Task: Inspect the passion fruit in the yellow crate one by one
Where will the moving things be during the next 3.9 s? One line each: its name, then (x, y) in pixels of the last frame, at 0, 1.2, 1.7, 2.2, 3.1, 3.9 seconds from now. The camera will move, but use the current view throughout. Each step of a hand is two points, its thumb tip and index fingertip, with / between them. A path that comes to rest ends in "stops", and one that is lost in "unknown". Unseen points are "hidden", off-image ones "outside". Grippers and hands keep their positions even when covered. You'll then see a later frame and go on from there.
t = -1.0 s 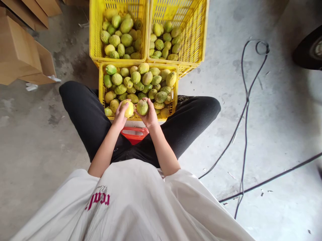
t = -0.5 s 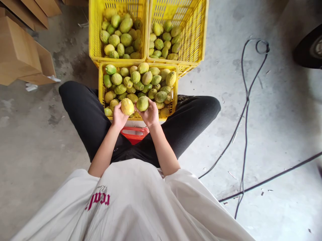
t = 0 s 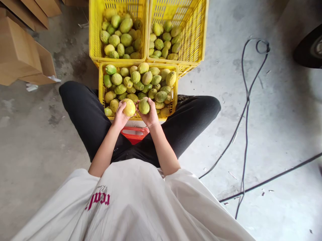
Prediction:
right hand: (149, 87)/(144, 99) (144, 96)/(144, 97) (145, 97)/(144, 95) (139, 97)/(144, 97) (141, 96)/(143, 99) unknown

